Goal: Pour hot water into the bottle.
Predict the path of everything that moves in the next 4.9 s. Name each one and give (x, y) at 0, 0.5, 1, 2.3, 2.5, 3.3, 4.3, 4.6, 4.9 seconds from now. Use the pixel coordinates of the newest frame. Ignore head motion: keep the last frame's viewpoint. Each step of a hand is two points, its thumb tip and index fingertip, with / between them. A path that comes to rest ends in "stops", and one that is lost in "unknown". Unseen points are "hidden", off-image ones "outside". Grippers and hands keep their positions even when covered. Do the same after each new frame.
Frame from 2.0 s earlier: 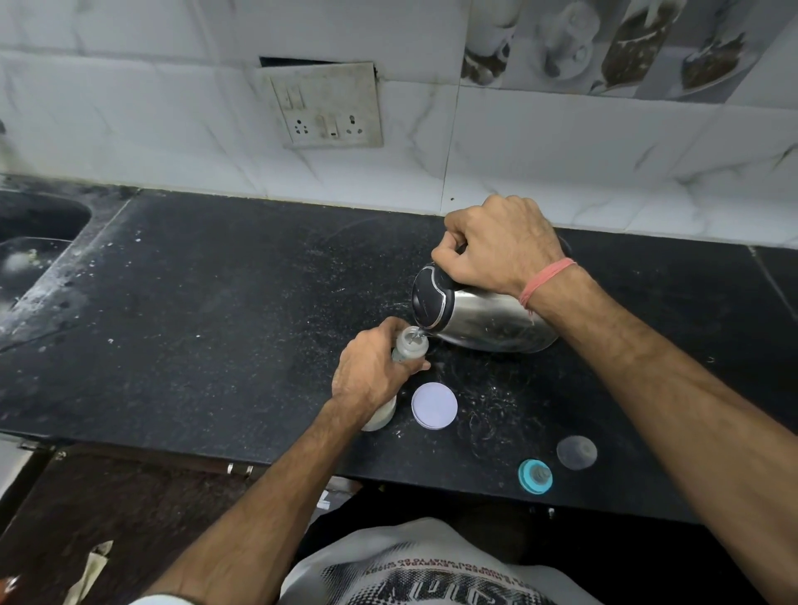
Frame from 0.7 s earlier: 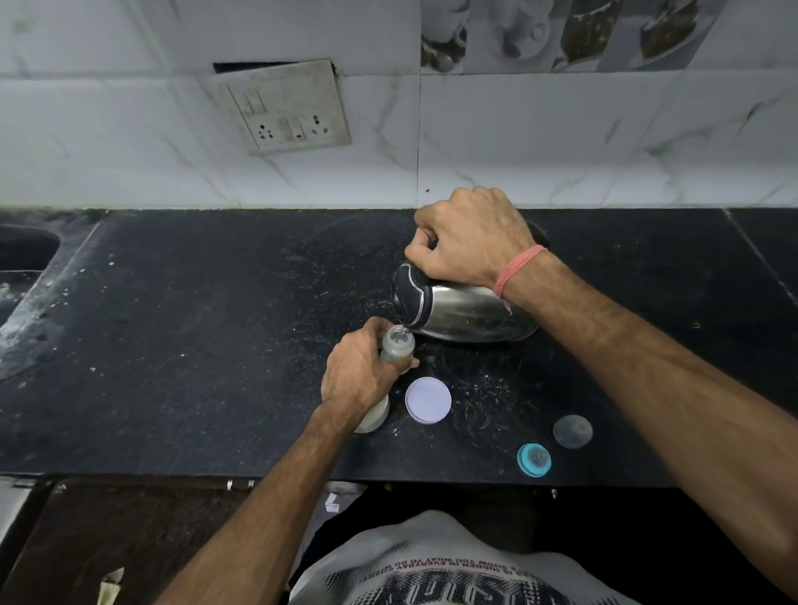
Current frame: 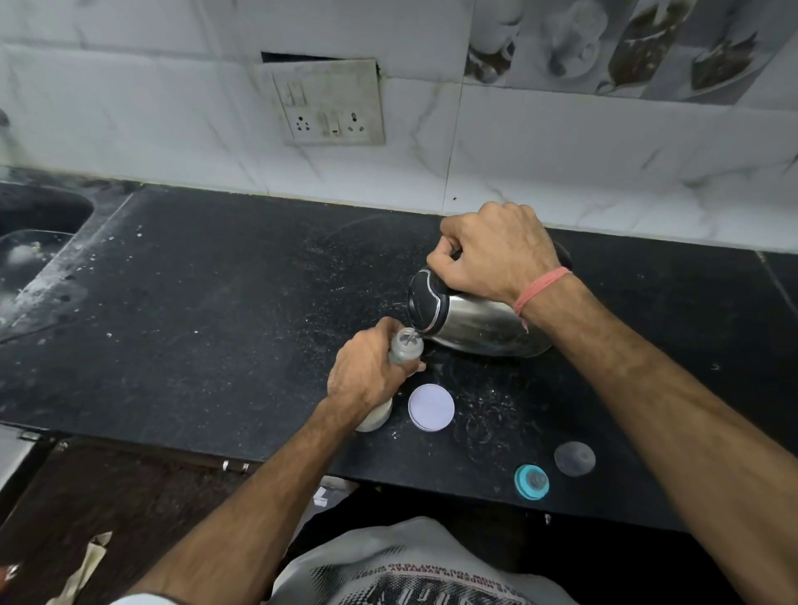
steel electric kettle: (481, 318) (482, 318) (481, 318) (481, 318) (482, 317) (481, 319) (489, 314) (504, 321) (516, 323)
left hand: (424, 359)/(399, 336) (425, 360)/(399, 336) (425, 361)/(400, 335) (426, 362)/(402, 335) (426, 362)/(402, 336) (426, 363)/(401, 335) (430, 363)/(405, 335) (431, 366)/(410, 337) (429, 371)/(416, 337)
right hand: (449, 245)/(465, 258) (446, 244)/(464, 259) (446, 243)/(465, 257) (445, 242)/(465, 258) (444, 243)/(464, 258) (447, 241)/(466, 258) (506, 229)/(529, 248) (557, 247)/(569, 275) (585, 266)/(597, 295)

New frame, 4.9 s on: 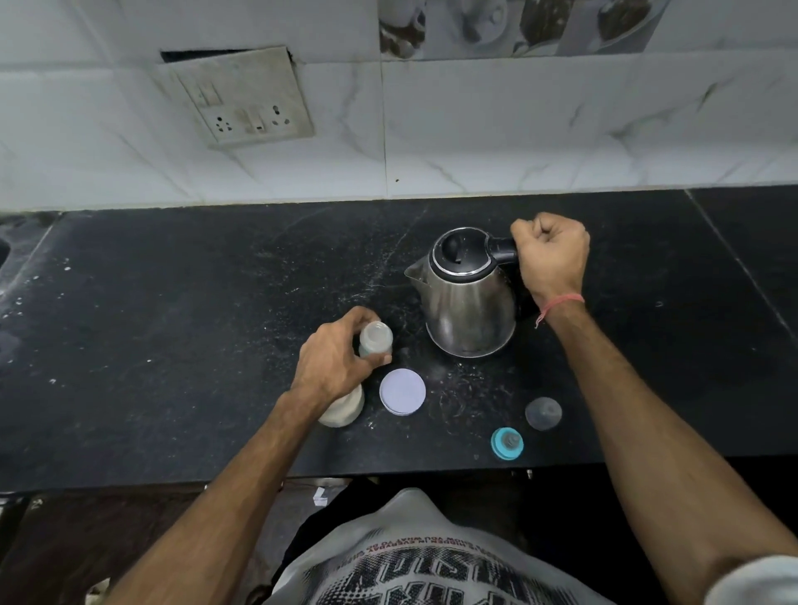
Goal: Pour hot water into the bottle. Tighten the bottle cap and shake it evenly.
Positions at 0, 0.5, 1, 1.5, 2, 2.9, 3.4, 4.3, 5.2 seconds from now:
clear baby bottle: (375, 342) (408, 344) (453, 381) (460, 393) (454, 400) stops
teal bottle ring with nipple: (506, 443) (506, 443) (506, 443) (505, 443) (465, 386) stops
left hand: (393, 357)/(375, 326) (423, 360)/(411, 327) (469, 397)/(456, 358) (477, 409)/(462, 374) (470, 408)/(460, 377) (454, 405)/(452, 375) stops
right hand: (522, 229)/(536, 255) (539, 244)/(558, 265) (551, 308)/(556, 305) (515, 453)/(503, 433) (478, 395)/(468, 373) (446, 397)/(451, 368) (433, 379)/(480, 378) (438, 393)/(464, 369) (440, 389)/(476, 383)

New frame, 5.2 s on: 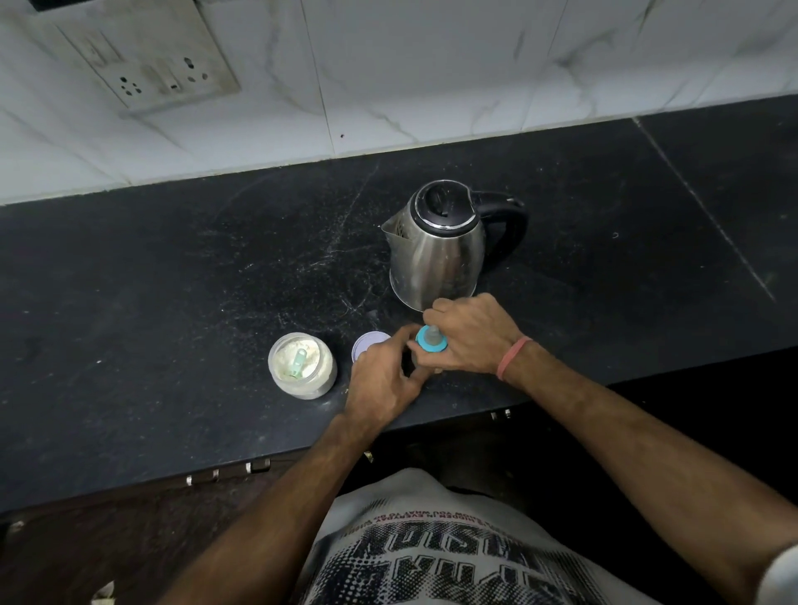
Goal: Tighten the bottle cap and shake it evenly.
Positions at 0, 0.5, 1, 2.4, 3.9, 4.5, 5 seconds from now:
clear baby bottle: (426, 357) (427, 357) (427, 357) (427, 358) (476, 359) (477, 325) (488, 328)
teal bottle ring with nipple: (431, 338) (432, 339) (432, 341) (429, 344) (502, 318) (517, 293) (517, 283)
clear dome bottle cap: hidden hidden hidden (431, 334) (512, 304) (529, 283) (526, 271)
left hand: (432, 361)/(421, 331) (430, 363)/(423, 327) (433, 362)/(422, 327) (417, 360)/(423, 328) (460, 393)/(408, 335) stops
right hand: (412, 346)/(447, 334) (414, 351)/(438, 329) (429, 354)/(468, 346) (414, 348)/(425, 314) (490, 312)/(514, 277) (489, 294)/(508, 266) (495, 292)/(505, 256)

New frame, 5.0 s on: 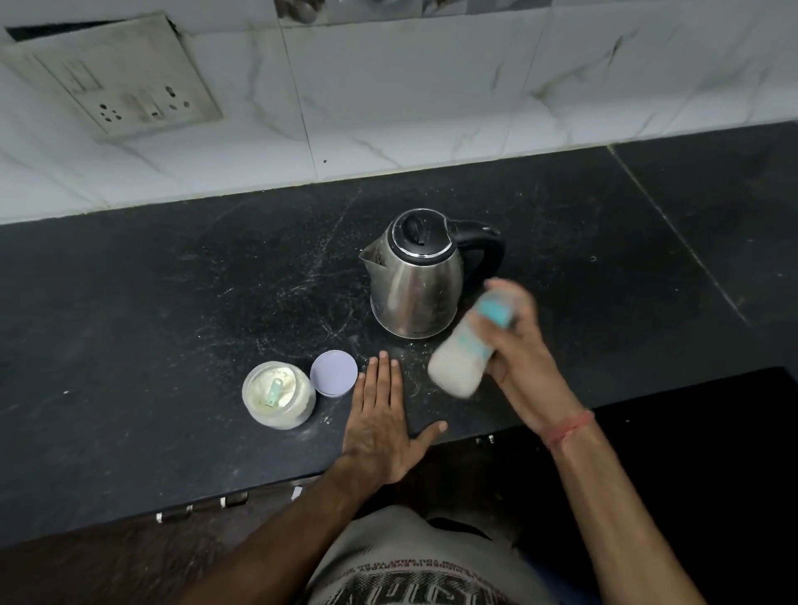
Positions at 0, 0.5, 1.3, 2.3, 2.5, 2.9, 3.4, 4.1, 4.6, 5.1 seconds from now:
clear baby bottle: (464, 357) (469, 400) (463, 351) (451, 385) (452, 395) (442, 402) (451, 371) (449, 386) (466, 367) (460, 412)
teal bottle ring with nipple: (491, 312) (467, 354) (492, 310) (470, 339) (463, 349) (457, 356) (482, 338) (475, 342) (494, 328) (465, 366)
clear dome bottle cap: (499, 302) (466, 335) (499, 303) (476, 324) (467, 333) (463, 341) (491, 330) (484, 327) (504, 315) (467, 346)
right hand: (469, 321)/(480, 285) (452, 351)/(452, 309) (460, 318)/(468, 294) (454, 334)/(467, 304) (446, 344)/(457, 312) (441, 348)/(455, 318) (464, 333)/(470, 313) (448, 358)/(468, 309) (460, 340)/(482, 299) (445, 377)/(453, 326)

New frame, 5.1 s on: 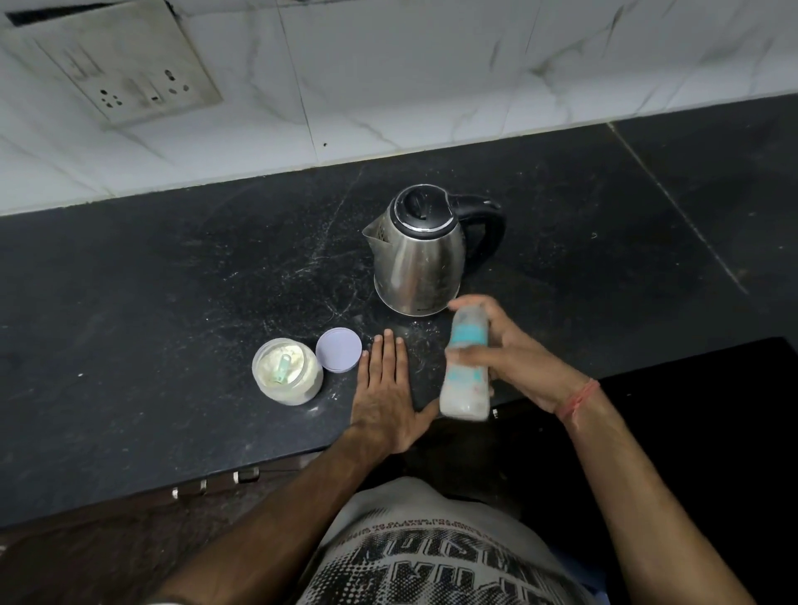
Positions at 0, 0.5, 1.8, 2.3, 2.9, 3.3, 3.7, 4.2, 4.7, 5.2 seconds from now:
clear baby bottle: (465, 380) (468, 377) (466, 354) (478, 383) (482, 358) (472, 361) (489, 392) (474, 366) (475, 349) (486, 383)
teal bottle ring with nipple: (469, 336) (471, 333) (481, 311) (469, 337) (483, 312) (471, 317) (466, 345) (472, 319) (480, 304) (470, 335)
clear dome bottle cap: (470, 317) (473, 315) (485, 297) (466, 321) (484, 301) (471, 303) (461, 332) (471, 307) (480, 292) (466, 321)
right hand: (450, 347)/(456, 298) (450, 345)/(456, 298) (454, 331)/(459, 294) (452, 344)/(449, 307) (463, 333)/(460, 302) (452, 339)/(447, 309) (453, 349)/(440, 328) (452, 338)/(447, 313) (462, 326)/(453, 294) (460, 346)/(445, 320)

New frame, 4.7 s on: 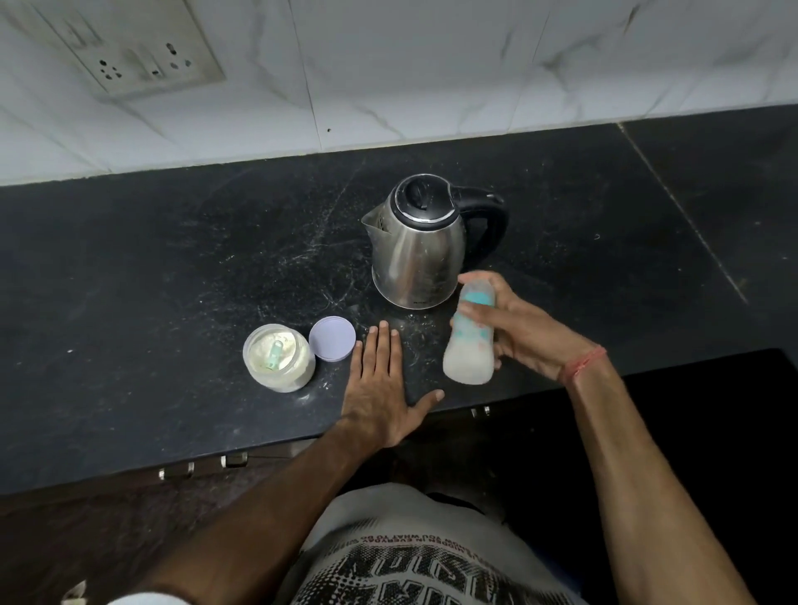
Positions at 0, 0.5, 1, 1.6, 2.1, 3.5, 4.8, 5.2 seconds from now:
clear baby bottle: (470, 346) (479, 381) (474, 389) (446, 355) (460, 342) (468, 356) (464, 351) (449, 358)
teal bottle ring with nipple: (478, 301) (466, 331) (464, 341) (466, 313) (494, 309) (490, 318) (493, 318) (473, 322)
clear dome bottle cap: (479, 288) (463, 316) (460, 325) (474, 297) (506, 299) (500, 304) (503, 306) (484, 309)
right hand: (458, 322)/(451, 289) (455, 342)/(442, 314) (445, 344)/(437, 316) (452, 305)/(468, 272) (471, 307)/(486, 284) (476, 307)/(482, 290) (478, 306)/(485, 293) (463, 310)/(473, 289)

